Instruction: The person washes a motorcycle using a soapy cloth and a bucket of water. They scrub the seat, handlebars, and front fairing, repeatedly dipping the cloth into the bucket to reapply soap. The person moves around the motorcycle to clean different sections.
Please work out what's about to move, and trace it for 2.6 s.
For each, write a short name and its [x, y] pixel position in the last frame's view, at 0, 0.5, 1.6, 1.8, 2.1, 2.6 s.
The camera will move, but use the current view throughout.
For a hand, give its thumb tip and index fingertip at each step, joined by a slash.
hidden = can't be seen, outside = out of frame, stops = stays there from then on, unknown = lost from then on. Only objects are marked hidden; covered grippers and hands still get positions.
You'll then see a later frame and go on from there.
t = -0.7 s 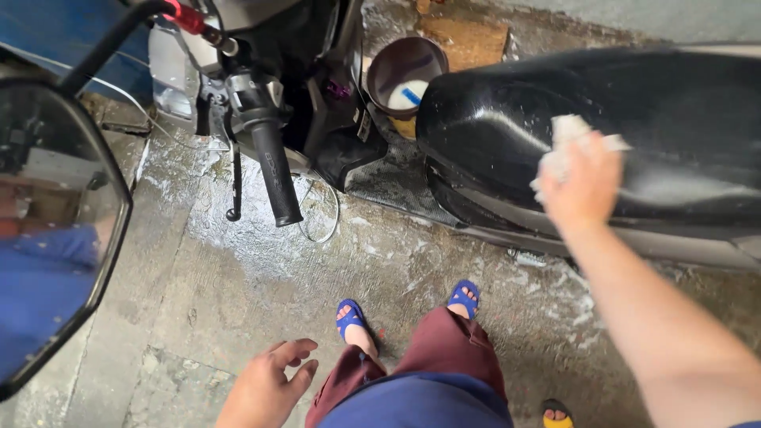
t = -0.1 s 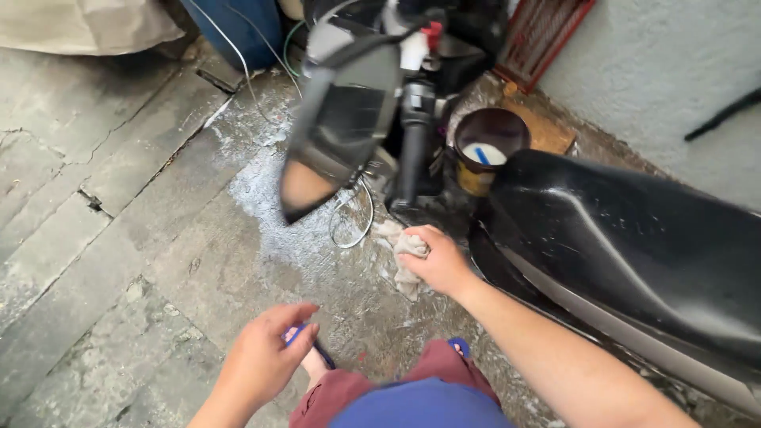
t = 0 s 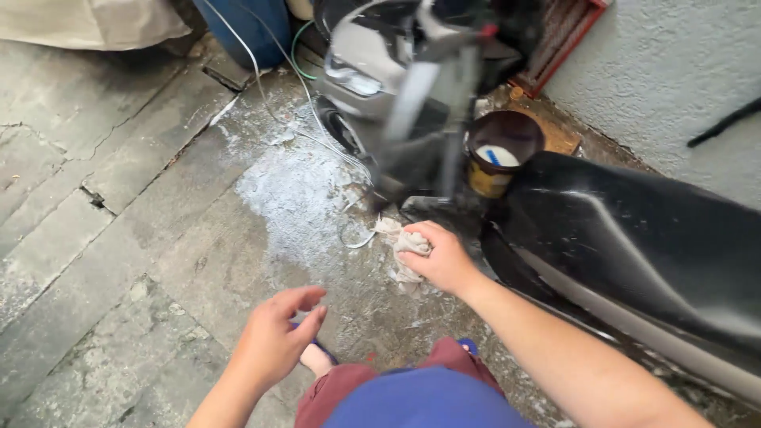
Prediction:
white soapy cloth: [407, 248] [300, 208] [277, 35] [285, 3] outside [331, 5]
left hand: [321, 313]/[325, 297] [172, 244]/[188, 226] [282, 21]/[291, 32] outside/[300, 7] [351, 3]/outside [331, 24]/[355, 10]
right hand: [404, 254]/[405, 232] [290, 215]/[304, 188] [322, 74]/[330, 70] [317, 75]/[324, 74] [326, 68]/[334, 69] [361, 77]/[368, 83]

